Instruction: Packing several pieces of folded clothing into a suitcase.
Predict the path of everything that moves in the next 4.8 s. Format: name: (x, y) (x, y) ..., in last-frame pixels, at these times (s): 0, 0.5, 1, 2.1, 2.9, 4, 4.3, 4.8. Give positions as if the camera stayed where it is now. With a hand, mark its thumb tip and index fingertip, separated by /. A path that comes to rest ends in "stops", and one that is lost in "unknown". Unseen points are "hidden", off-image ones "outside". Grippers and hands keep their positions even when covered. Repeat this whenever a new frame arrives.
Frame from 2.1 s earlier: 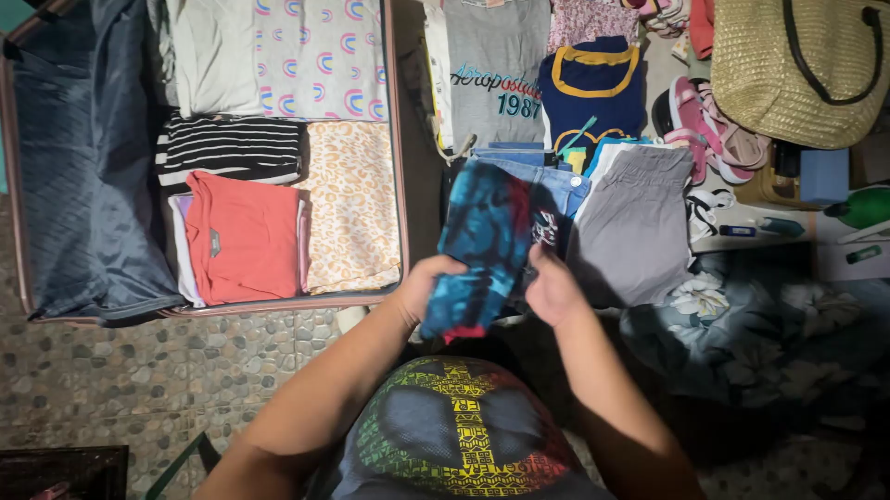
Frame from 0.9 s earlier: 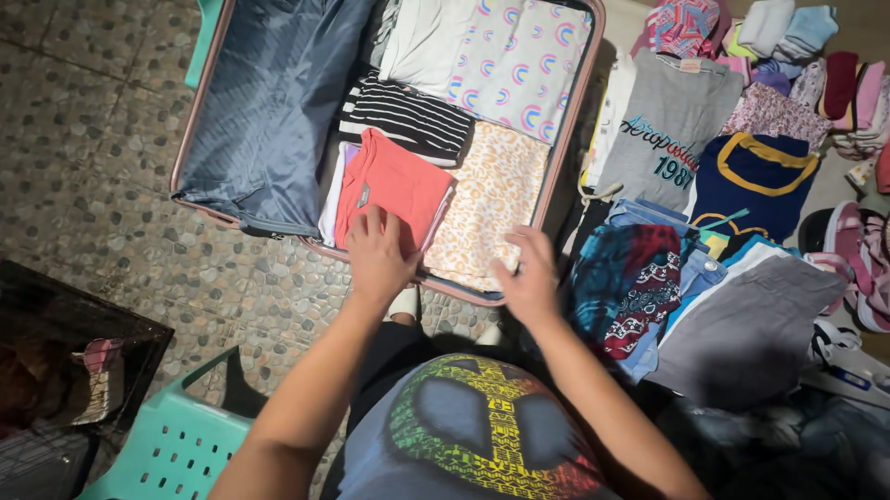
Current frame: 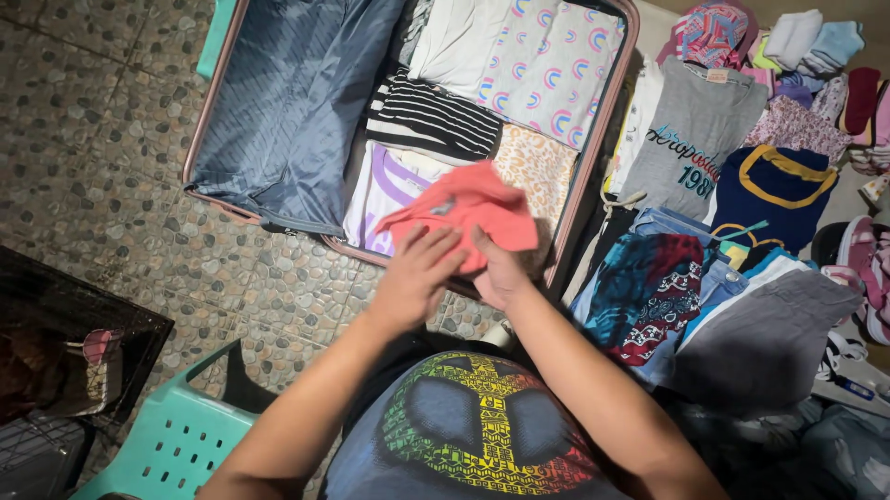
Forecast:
coral folded shirt: (466, 215) (532, 270) (699, 320) (666, 281) (677, 260) stops
white shirt with purple trim: (389, 194) (389, 194) (389, 194) (412, 210) (411, 208) (472, 304) (641, 302) (696, 342)
left hand: (444, 282)/(465, 249) (493, 288)/(493, 269) (652, 335)/(676, 284) (449, 268)/(436, 228) (389, 218)/(354, 199) (439, 311)/(436, 304) (571, 314)/(553, 274) (598, 315)/(598, 287)
right hand: (479, 228)/(463, 215) (570, 310)/(550, 264) (735, 360)/(756, 328) (613, 309)/(651, 280) (483, 278)/(486, 255) (492, 321)/(476, 300) (630, 324)/(638, 287) (650, 353)/(710, 333)

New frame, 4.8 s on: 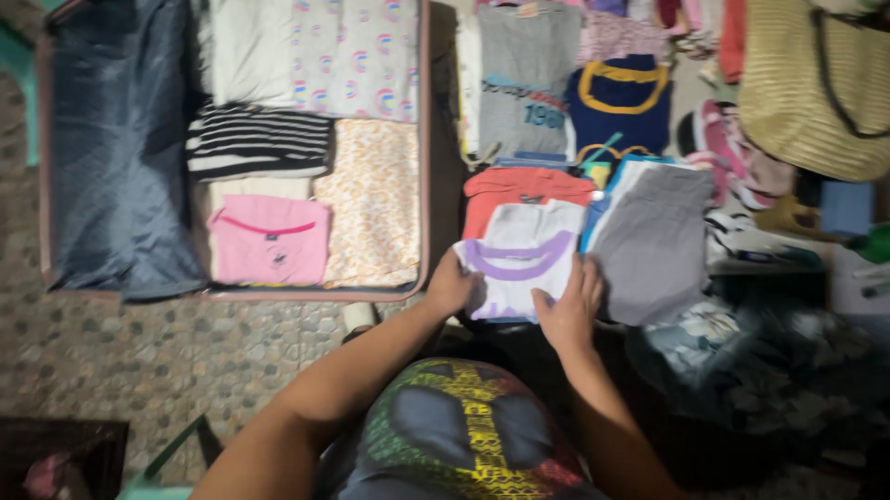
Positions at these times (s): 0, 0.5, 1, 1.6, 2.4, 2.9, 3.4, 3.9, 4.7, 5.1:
white shirt with purple trim: (517, 271) (500, 265) (481, 295) stops
pink folded shirt: (270, 240) (270, 240) (279, 246) (432, 252) (529, 210) (534, 217) (544, 218) stops
black shirt with thin white stripes: (260, 140) (260, 140) (260, 140) (260, 140) (260, 140) (260, 140) (260, 140) (266, 153) (311, 239) (310, 238)
left hand: (480, 273)/(473, 247) (336, 240)/(313, 226) (247, 259)/(218, 262) (402, 278)/(388, 241) (483, 249)/(463, 221) (266, 253)/(226, 246) (273, 186)/(249, 188) (268, 164)/(274, 170) (287, 251)/(256, 242) (312, 243)/(278, 243)
right hand: (534, 291)/(574, 253) (473, 287)/(480, 244) (475, 288)/(497, 245) (469, 259)/(471, 230) (500, 251)/(523, 208) (503, 256)/(533, 216) (503, 261)/(527, 221) (427, 269)/(429, 241) (365, 246)/(391, 213) (368, 252)/(383, 238)

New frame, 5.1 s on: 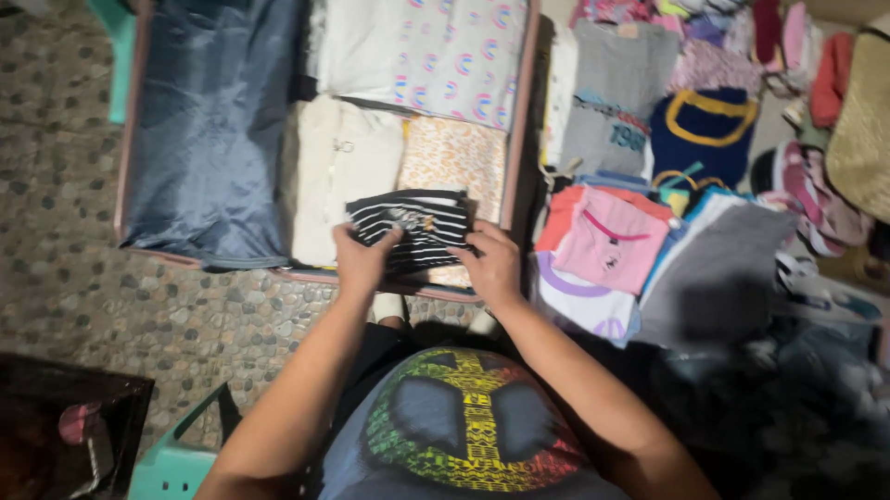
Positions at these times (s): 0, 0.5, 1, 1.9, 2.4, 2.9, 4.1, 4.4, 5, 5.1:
black shirt with thin white stripes: (412, 231) (460, 247) (650, 324) (639, 314) (627, 291) (629, 252) (617, 265) stops
wide-striped black and white garment: (396, 199) (426, 232) (426, 232) (426, 232) (426, 232) (426, 232) (415, 246) (443, 246) (652, 198) (648, 196)
left hand: (398, 234)/(362, 229) (407, 261)/(392, 243) (574, 316)/(603, 256) (565, 318)/(538, 277) (576, 287)/(577, 298) (579, 256)/(578, 263) (390, 252)/(372, 233) (416, 252)/(392, 232) (617, 211)/(598, 173) (611, 212)/(596, 171)
right hand: (452, 251)/(469, 239) (460, 249)/(477, 240) (619, 308)/(588, 296) (587, 321)/(630, 282) (585, 297)/(627, 262) (591, 260)/(632, 223) (450, 261)/(468, 227) (488, 255)/(492, 233) (653, 226)/(727, 183) (623, 233)/(670, 184)

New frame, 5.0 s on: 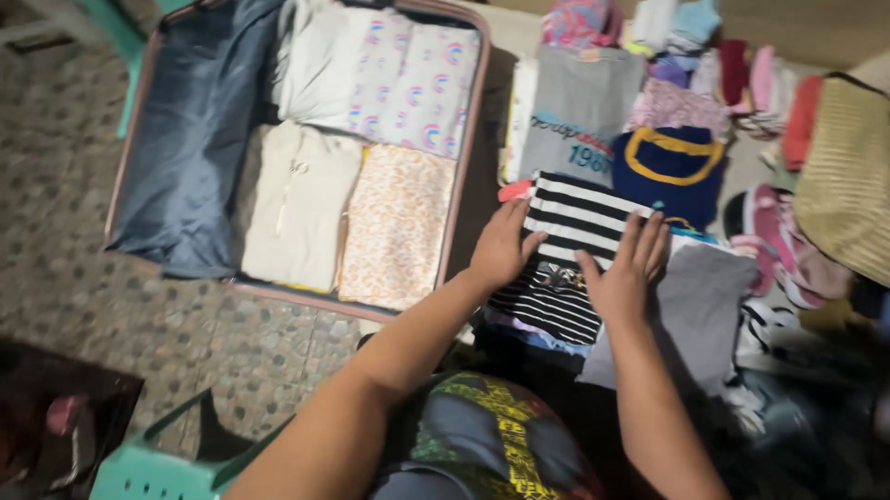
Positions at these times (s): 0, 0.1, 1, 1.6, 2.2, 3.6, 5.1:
wide-striped black and white garment: (587, 222) (578, 219) (456, 204) stops
cream zip-up top: (300, 206) (300, 206) (302, 194) (285, 189) (275, 165) (453, 261) (563, 249)
left hand: (543, 234)/(527, 197) (536, 236)/(522, 194) (274, 228)/(240, 221) (253, 196)/(245, 190) (203, 180)/(202, 198) (407, 262)/(423, 249) (445, 258)/(440, 249)
right hand: (583, 251)/(648, 211) (553, 256)/(593, 210) (526, 245)/(562, 213) (358, 248)/(357, 256) (316, 168)/(323, 165) (499, 276)/(481, 255) (522, 246)/(556, 205)

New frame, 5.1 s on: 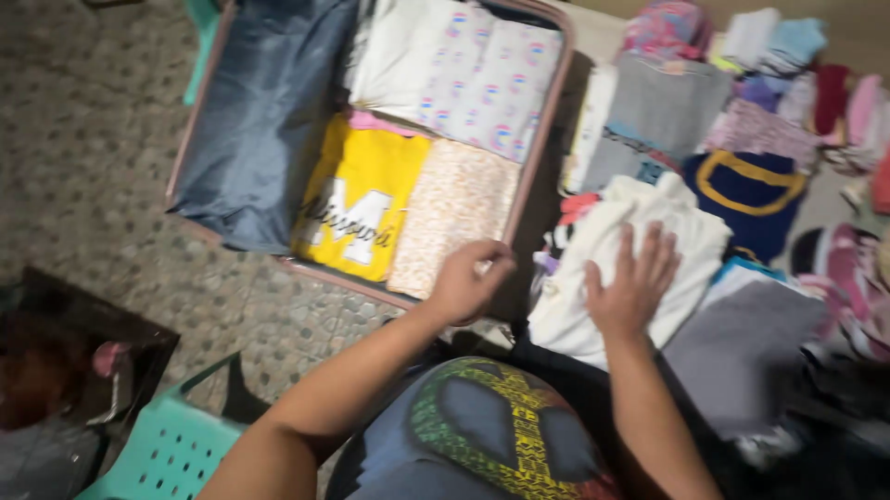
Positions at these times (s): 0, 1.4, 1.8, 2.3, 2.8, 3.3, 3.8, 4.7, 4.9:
yellow Missouri hoodie: (359, 201) (370, 182) (355, 185) (347, 223) (379, 254) (508, 239) (608, 337) (737, 318) (663, 269)
left hand: (510, 266)/(504, 255) (345, 163)/(331, 153) (309, 169)/(295, 172) (285, 239)/(361, 249) (361, 297)/(380, 264) (374, 259)/(434, 239) (532, 352)/(554, 310) (697, 282)/(687, 233) (622, 278)/(600, 214)
right hand: (586, 262)/(628, 226) (429, 227)/(407, 260) (407, 215)/(402, 212) (382, 242)/(383, 231) (485, 233)/(422, 244) (537, 290)/(534, 239) (626, 384)/(634, 328) (760, 290)/(771, 258) (698, 287)/(770, 265)

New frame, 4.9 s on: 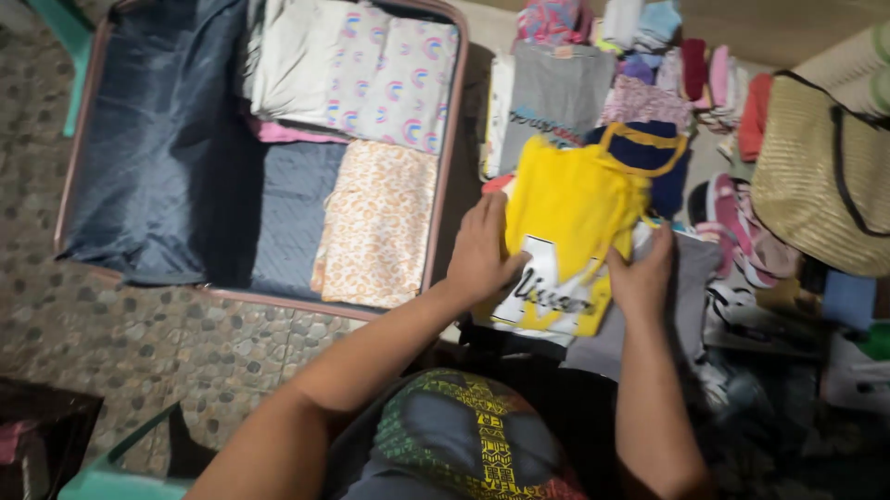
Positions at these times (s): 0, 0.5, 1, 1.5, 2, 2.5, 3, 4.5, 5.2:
peach leopard-print shorts: (375, 225) (375, 225) (378, 216) (336, 219) (395, 230) (410, 247) (484, 300) (727, 288) (688, 285)
left hand: (528, 249)/(499, 191) (421, 240)/(411, 211) (378, 223)/(340, 209) (323, 229)/(323, 202) (405, 310)/(423, 264) (368, 259)/(380, 238) (427, 297)/(440, 280) (666, 355)/(646, 299) (647, 386)/(671, 348)
right hand: (603, 249)/(659, 220) (523, 241)/(558, 198) (522, 237)/(558, 197) (414, 245)/(416, 233) (408, 217)/(380, 224) (451, 222)/(413, 219) (583, 338)/(519, 283) (681, 312)/(750, 303) (623, 355)/(603, 358)

